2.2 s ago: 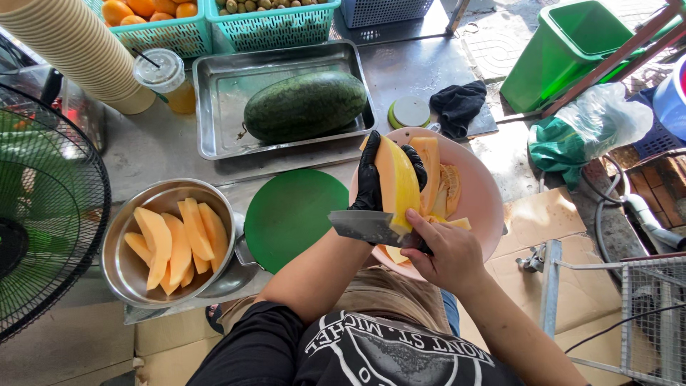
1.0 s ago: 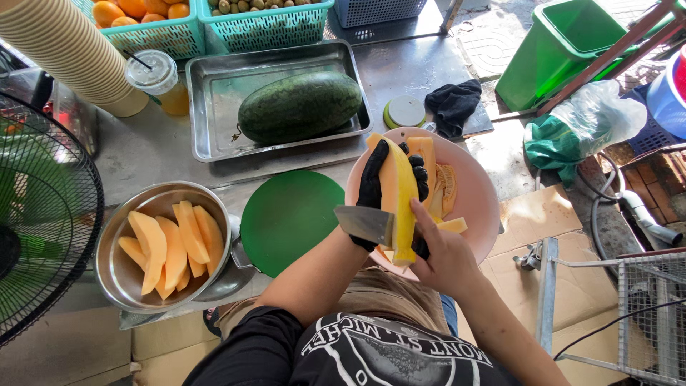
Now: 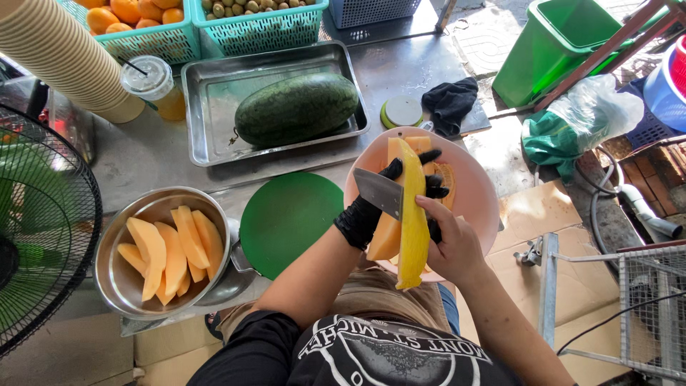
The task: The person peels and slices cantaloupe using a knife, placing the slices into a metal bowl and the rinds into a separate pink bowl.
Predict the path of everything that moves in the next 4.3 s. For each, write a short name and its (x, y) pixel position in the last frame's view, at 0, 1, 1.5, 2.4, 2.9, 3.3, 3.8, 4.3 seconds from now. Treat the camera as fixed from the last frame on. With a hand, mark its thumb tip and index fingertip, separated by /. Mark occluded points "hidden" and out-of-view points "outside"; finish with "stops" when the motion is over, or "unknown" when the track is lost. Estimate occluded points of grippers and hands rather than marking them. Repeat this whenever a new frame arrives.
kitchen knife with black handle: (390, 198) (395, 184) (405, 175) (430, 160) (421, 165) (387, 225) (380, 232) (380, 218)
cantaloupe wedge: (392, 209) (398, 211) (398, 214) (399, 210) (365, 184) (368, 178) (377, 187) (385, 185)
strip of yellow cantaloupe rind: (413, 218) (419, 216) (425, 214) (458, 215) (443, 213) (392, 247) hidden hidden
left hand: (395, 159)/(419, 149) (399, 169)/(408, 166) (402, 189)/(415, 184) (400, 220)/(417, 176) (356, 157)/(381, 151) (340, 140)/(371, 148) (353, 147)/(380, 154) (369, 147)/(393, 156)
right hand: (420, 229)/(423, 195) (416, 221)/(430, 181) (422, 215)/(437, 178) (451, 179)/(433, 182) (448, 202)/(452, 158) (419, 240)/(427, 201) (405, 255)/(407, 207) (405, 247)/(410, 203)

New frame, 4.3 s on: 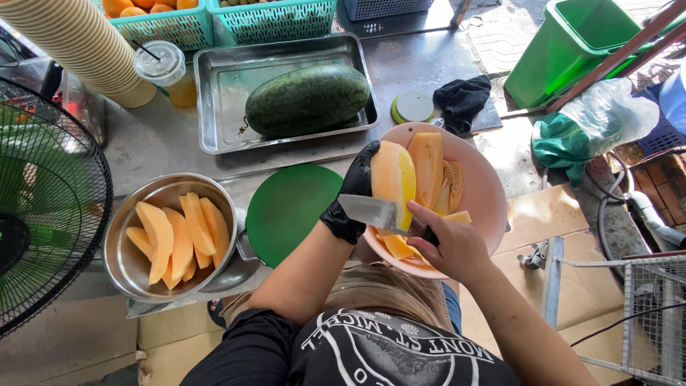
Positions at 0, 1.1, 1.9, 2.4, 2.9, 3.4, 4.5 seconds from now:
kitchen knife with black handle: (386, 217) (390, 215) (390, 206) (393, 202) (406, 188) (411, 180) (389, 218)
cantaloupe wedge: (392, 184) (401, 196) (401, 200) (399, 206) (399, 213) (398, 219) (371, 176)
left hand: (377, 146)/(401, 155) (395, 159)/(414, 157) (401, 154)/(421, 149) (400, 169)/(418, 164) (401, 187)/(417, 182) (399, 195)/(415, 189) (350, 147)/(384, 146)
right hand: (410, 246)/(416, 202) (422, 242)/(430, 192) (422, 235)/(430, 186) (423, 231)/(429, 184) (428, 221)/(431, 179) (436, 209)/(432, 182) (417, 242)/(420, 207)

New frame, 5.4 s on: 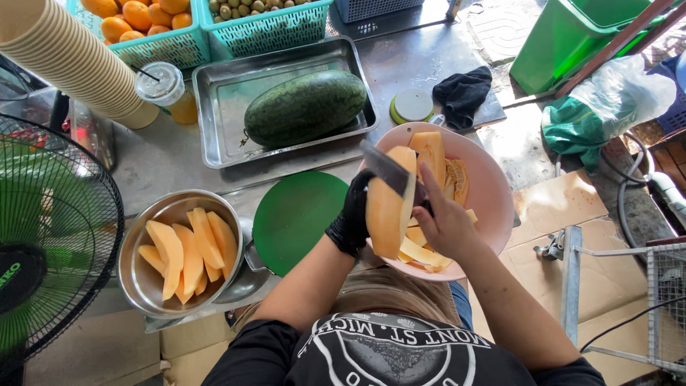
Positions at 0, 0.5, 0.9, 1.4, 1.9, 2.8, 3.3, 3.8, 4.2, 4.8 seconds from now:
kitchen knife with black handle: (394, 175) (455, 169) (476, 196) (520, 201) (507, 210) (433, 241) (431, 209) (419, 194) (440, 201) (469, 187)
cantaloupe wedge: (390, 204) (357, 222) (207, 243) (223, 236) stops
cantaloupe wedge: (428, 158) (428, 158) (428, 158) (428, 158) (435, 162) (430, 169) (419, 199) (412, 221) (408, 228) (396, 198)
left hand: (371, 168)/(402, 167) (338, 192)/(368, 193) (223, 213)/(192, 202) (346, 186)/(340, 168) (440, 167)/(423, 159) (403, 164)/(435, 163) (396, 185)/(419, 185) (389, 206)/(419, 210) (382, 212)/(413, 215) (326, 179)/(382, 163)
right hand: (414, 211)/(427, 166) (466, 197)/(452, 182) (468, 206)/(458, 199) (505, 220)/(545, 188) (491, 230)/(516, 198) (457, 265)/(460, 228) (447, 240)/(461, 198) (435, 220)/(455, 180) (437, 210)/(441, 182) (441, 220)/(446, 187)

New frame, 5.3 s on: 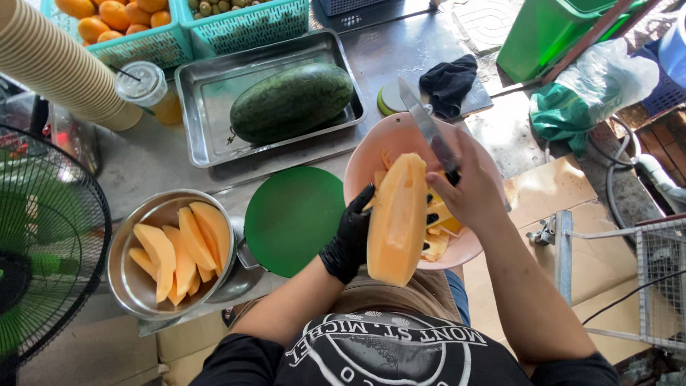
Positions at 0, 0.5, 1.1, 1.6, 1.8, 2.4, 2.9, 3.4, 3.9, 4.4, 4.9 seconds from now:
kitchen knife with black handle: (431, 132) (394, 242) (391, 217) (397, 198) (396, 196) (397, 184) (448, 194) (447, 193) (444, 204) (431, 211) (426, 236)
cantaloupe wedge: (397, 219) (380, 196) (389, 214) (390, 217) (390, 216) (391, 214) (386, 218) (388, 213) (379, 202) (399, 211) (373, 149)
left hand: (372, 185)/(409, 191) (358, 172)/(394, 168) (369, 183)/(403, 184) (373, 190)/(401, 193) (370, 191)/(402, 196) (373, 198)/(403, 198) (370, 189)/(406, 196) (368, 190)/(404, 189) (354, 177)/(388, 181) (388, 189)/(410, 192) (341, 129)/(383, 118)
right hand: (430, 178)/(450, 135) (420, 268)/(413, 224) (419, 243)/(419, 199) (423, 222)/(425, 181) (423, 217)/(424, 177) (416, 193)/(411, 171) (450, 189)/(438, 180) (453, 187)/(453, 208) (455, 200)/(438, 181) (437, 231)/(439, 202) (448, 255)/(413, 228)

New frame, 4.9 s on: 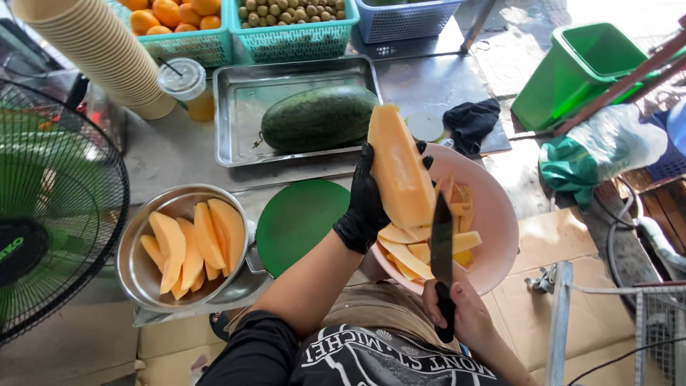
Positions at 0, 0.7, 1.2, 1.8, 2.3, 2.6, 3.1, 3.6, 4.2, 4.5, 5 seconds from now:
kitchen knife with black handle: (442, 257) (418, 229) (405, 221) (406, 242) (399, 195) (522, 170) (472, 207) (440, 233) (390, 253) (383, 246) (387, 234)
cantaloupe wedge: (400, 167) (397, 168) (386, 187) (411, 205) (409, 199) (393, 220) (314, 210) (319, 188) (399, 197) (401, 198) (406, 197)
narrow cantaloupe slice: hidden hidden hidden (382, 218) hidden hidden hidden (299, 234) stops
left hand: (370, 145)/(410, 140) (366, 145)/(402, 138) (352, 140)/(385, 133) (385, 166)/(408, 163) (421, 232)/(423, 210) (393, 248)/(394, 225) (319, 238)/(295, 211) (312, 168)/(330, 171) (381, 157)/(407, 165) (381, 160)/(407, 168) (389, 157)/(422, 165)
right hand: (463, 278)/(428, 248) (429, 251)/(417, 219) (422, 247)/(406, 225) (409, 235)/(405, 246) (427, 233)/(433, 193) (509, 202)/(531, 170) (477, 236)/(489, 206) (442, 257)/(437, 227) (410, 278)/(422, 226) (407, 265)/(418, 221) (415, 265)/(422, 220)

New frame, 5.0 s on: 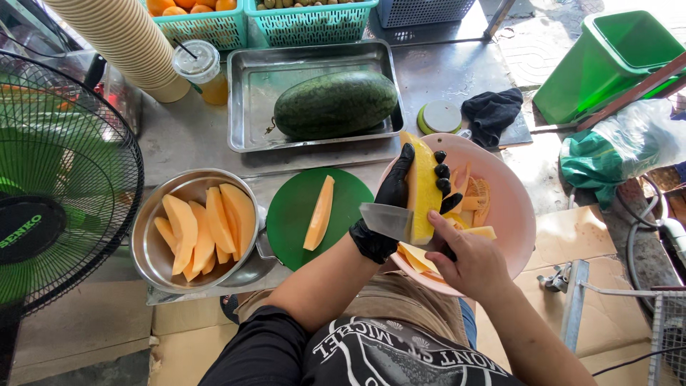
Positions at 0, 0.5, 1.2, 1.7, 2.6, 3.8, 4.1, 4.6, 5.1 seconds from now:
kitchen knife with black handle: (399, 225) (410, 212) (409, 215) (414, 200) (397, 206) (444, 179) (503, 180) (472, 181) (432, 208)
cantaloupe wedge: (421, 188) (427, 191) (419, 208) (415, 228) (394, 233) (349, 203) (247, 205) (210, 216) (210, 216)
narrow cantaloupe slice: (319, 213) (319, 213) (319, 213) (319, 213) (319, 213) (319, 213) (319, 213) (318, 216) (342, 199)
strip of yellow cantaloupe rind: hidden (431, 199) (428, 215) (433, 229) (410, 230) (463, 237) (435, 198) stops
left hand: (406, 146)/(440, 156) (421, 157)/(445, 159) (422, 160)/(447, 152) (426, 168)/(454, 165) (407, 201)/(418, 191) (355, 176)/(372, 166) (259, 173)/(255, 164) (336, 212)/(314, 188) (334, 182)/(345, 178)
right hand: (426, 258)/(436, 212) (442, 248)/(450, 208) (435, 250)/(454, 204) (440, 244)/(448, 200) (430, 240)/(432, 191) (464, 216)/(457, 187) (506, 208)/(525, 174) (477, 213)/(497, 175) (447, 249)/(453, 211)

